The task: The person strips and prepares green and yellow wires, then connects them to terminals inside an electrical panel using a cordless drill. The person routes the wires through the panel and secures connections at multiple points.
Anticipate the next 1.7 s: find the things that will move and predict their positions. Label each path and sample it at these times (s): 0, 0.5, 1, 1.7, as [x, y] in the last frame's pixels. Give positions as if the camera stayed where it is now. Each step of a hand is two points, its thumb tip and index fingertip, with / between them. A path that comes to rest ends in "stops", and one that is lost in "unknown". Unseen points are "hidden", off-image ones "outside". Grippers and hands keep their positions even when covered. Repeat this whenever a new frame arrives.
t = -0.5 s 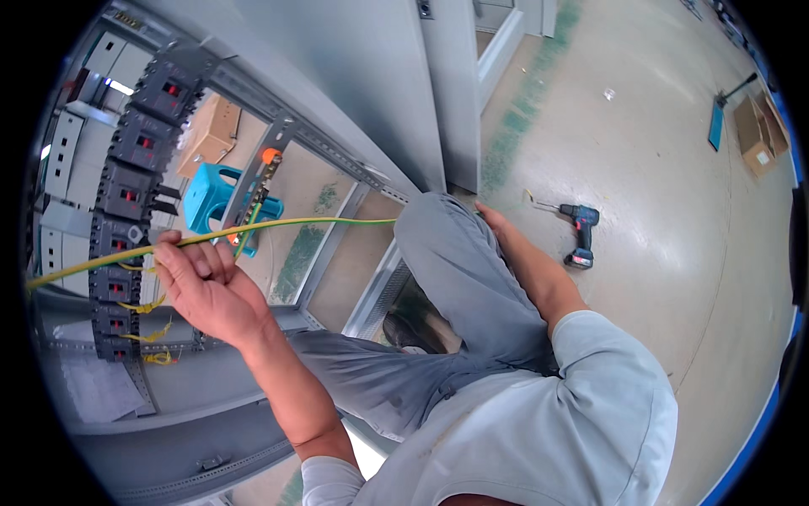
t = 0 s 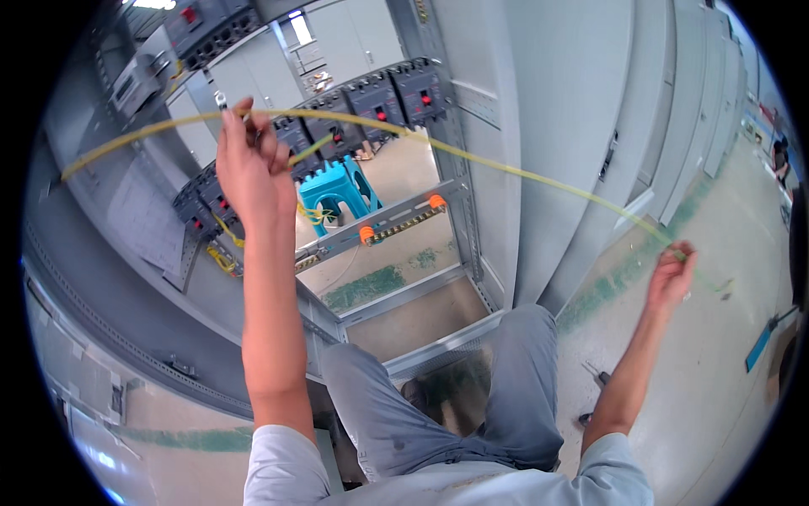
long green-yellow wire: [404, 132] outside [420, 1] [418, 5]
short green-yellow wire with metal lug: [298, 156] [281, 114] [270, 73] [251, 54]
left hand: [226, 113]/[252, 98] [250, 95]/[262, 90] [274, 74]/[277, 88] [262, 40]/[267, 40]
right hand: [692, 260]/[683, 249] [725, 27]/[693, 3] outside outside

